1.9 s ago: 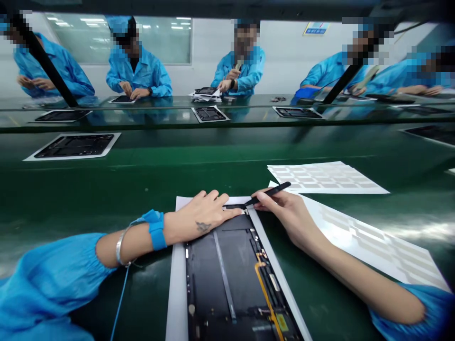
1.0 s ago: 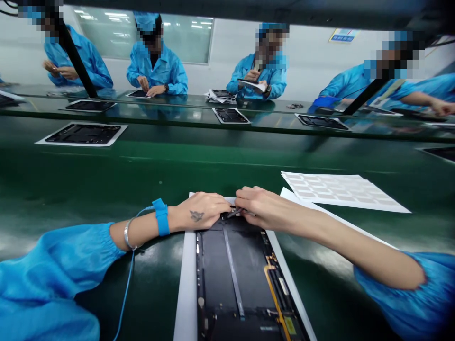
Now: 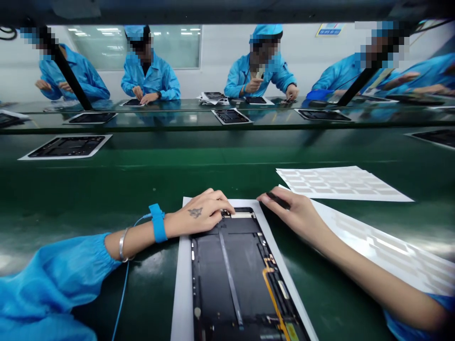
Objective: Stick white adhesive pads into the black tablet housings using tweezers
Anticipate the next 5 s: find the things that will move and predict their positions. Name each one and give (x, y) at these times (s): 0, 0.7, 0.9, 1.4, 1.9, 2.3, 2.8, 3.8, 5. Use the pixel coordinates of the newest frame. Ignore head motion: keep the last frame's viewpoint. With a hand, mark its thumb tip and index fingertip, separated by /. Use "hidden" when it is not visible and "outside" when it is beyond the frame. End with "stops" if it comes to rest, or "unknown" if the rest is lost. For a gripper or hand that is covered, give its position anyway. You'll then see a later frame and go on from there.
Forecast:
black tweezers: (277, 200) (300, 192) (297, 190) (279, 201) (278, 204) (282, 199) (285, 199) (291, 190) (290, 182)
black tablet housing on white liner: (238, 279) (237, 270) (233, 260) (234, 255) (234, 255) (235, 258) (235, 271) (231, 273) (177, 144)
left hand: (218, 210)/(235, 215) (216, 214)/(233, 215) (216, 214)/(232, 213) (227, 209)/(242, 211) (221, 206)/(239, 213) (216, 194)/(225, 200) (219, 205)/(231, 213) (205, 208)/(207, 205) (158, 133)/(151, 128)
right hand: (258, 196)/(266, 208) (286, 186)/(274, 193) (286, 186)/(276, 196) (265, 199)/(254, 193) (263, 202)/(253, 196) (269, 196)/(257, 191) (270, 197)/(256, 191) (283, 190)/(262, 182) (286, 178)/(266, 177)

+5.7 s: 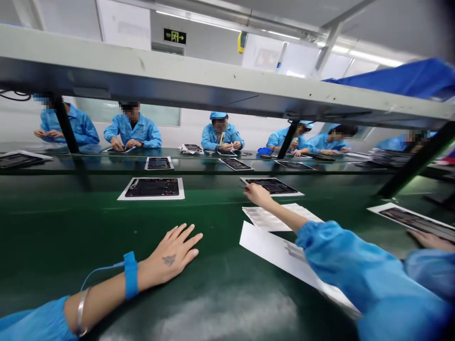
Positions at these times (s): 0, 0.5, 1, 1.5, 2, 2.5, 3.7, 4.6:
black tweezers: hidden hidden hidden (447, 305) (439, 313) (430, 305) (312, 250) (227, 234)
black tablet housing on white liner: (271, 186) (266, 187) (200, 223) (195, 331) (199, 305) (199, 305) outside (218, 330)
white adhesive pad: hidden hidden hidden hidden hidden hidden (286, 273) (207, 252)
left hand: (198, 253)/(203, 236) (199, 252)/(204, 237) (195, 244)/(201, 238) outside (379, 339)/(384, 317) (376, 339)/(387, 325) (194, 244)/(195, 246) (187, 259)/(200, 259)
right hand: (242, 194)/(243, 192) (248, 193)/(249, 189) (232, 249)/(227, 256) (422, 272)/(409, 298) (421, 300)/(398, 303) (407, 292)/(402, 315) (285, 243)/(275, 249) (220, 231)/(225, 244)

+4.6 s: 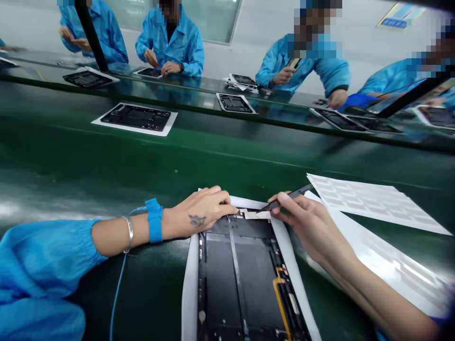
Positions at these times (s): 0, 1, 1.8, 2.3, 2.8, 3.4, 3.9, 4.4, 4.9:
black tweezers: (284, 199) (284, 199) (283, 200) (275, 211) (276, 217) (292, 250) (294, 248) (313, 238) (298, 258)
left hand: (220, 210)/(234, 213) (221, 210)/(234, 213) (221, 209)/(240, 212) (222, 209)/(238, 213) (226, 210)/(234, 216) (229, 211)/(240, 217) stops
right hand: (277, 193)/(275, 208) (275, 194)/(276, 211) (274, 195)/(270, 207) (260, 210)/(253, 211) (262, 216)/(254, 216) (277, 239)/(264, 233) (280, 239)/(270, 235) (289, 233)/(282, 230) (279, 241)/(270, 237)

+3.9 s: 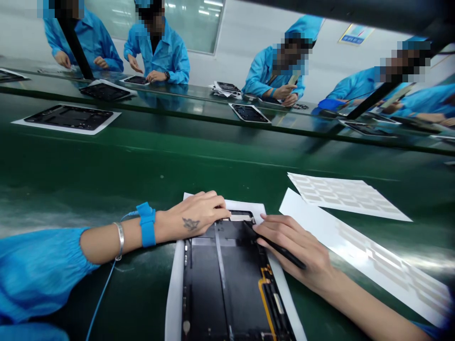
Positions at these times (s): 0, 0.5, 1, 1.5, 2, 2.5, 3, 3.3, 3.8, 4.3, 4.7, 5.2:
black tweezers: (276, 246) (291, 235) (280, 255) (275, 250) (296, 209) (260, 204) (240, 211) (232, 216) (243, 216) (260, 236) (256, 215) (246, 214)
black tablet housing on white liner: (232, 279) (240, 298) (236, 300) (235, 297) (232, 339) hidden outside (200, 338) (197, 329) (209, 317) (208, 323) (203, 321)
right hand: (263, 238)/(253, 235) (271, 232)/(263, 229) (262, 241)/(253, 237) (262, 240)/(252, 238) (275, 208)/(267, 208) (251, 204)/(243, 206) (241, 211)/(239, 218) (235, 215)/(234, 222) (251, 215)/(251, 221) (259, 232)/(242, 224) (248, 218)/(247, 222) (243, 214)/(241, 221)

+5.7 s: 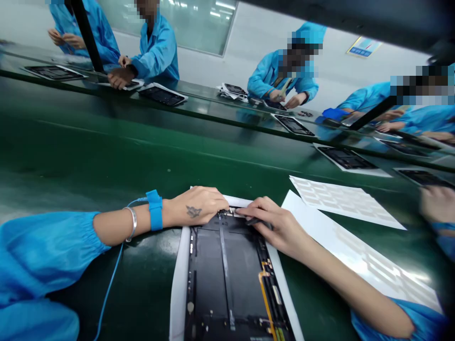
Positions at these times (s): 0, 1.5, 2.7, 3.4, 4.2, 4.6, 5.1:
black tweezers: (254, 222) (278, 188) (262, 200) hidden hidden hidden outside
black tablet housing on white liner: (233, 277) (204, 124) (175, 94) stops
black tablet housing on white liner: (346, 158) (346, 158) (346, 158) (346, 158) (310, 144) (247, 169) (244, 202)
left hand: (218, 208)/(224, 214) (190, 138)/(192, 122) (248, 257)/(265, 246) (250, 259)/(268, 249) (251, 251)/(262, 243) (224, 190)/(233, 183) unknown
right hand: (253, 216)/(233, 213) (272, 181)/(261, 184) (255, 196)/(250, 202) (255, 185)/(249, 189) (282, 149)/(285, 145) (267, 195)/(258, 197) unknown

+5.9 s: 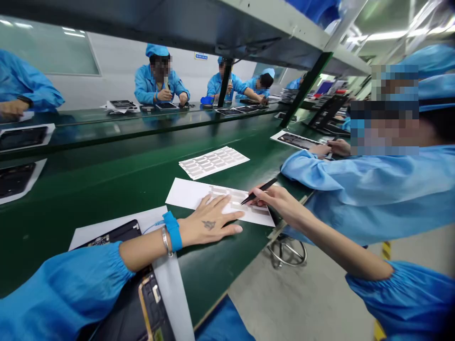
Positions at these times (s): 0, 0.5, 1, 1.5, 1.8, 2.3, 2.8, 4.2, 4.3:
black tweezers: (259, 190) (256, 190) (253, 190) (257, 175) (222, 182) (141, 204) (139, 206) (142, 205) (143, 206)
black tablet housing on white liner: (124, 289) (124, 289) (124, 289) (124, 289) (121, 331) (129, 306) (132, 303) stops
white adhesive pad: hidden hidden (247, 205) (232, 188) (201, 199) (131, 233) (130, 235) (133, 234) (134, 233)
left hand: (240, 231)/(244, 214) (242, 228)/(245, 215) (240, 226)/(246, 214) (232, 225)/(237, 204) (120, 217)/(121, 222) (103, 250)/(122, 245) (104, 251)/(126, 243) (106, 252)/(131, 239) (107, 251)/(131, 239)
right hand: (251, 188)/(249, 197) (246, 187)/(248, 197) (244, 188)/(247, 198) (252, 173)/(249, 180) (215, 179)/(216, 188) (128, 206)/(145, 215) (125, 208)/(146, 215) (127, 209)/(146, 215) (128, 211)/(146, 216)

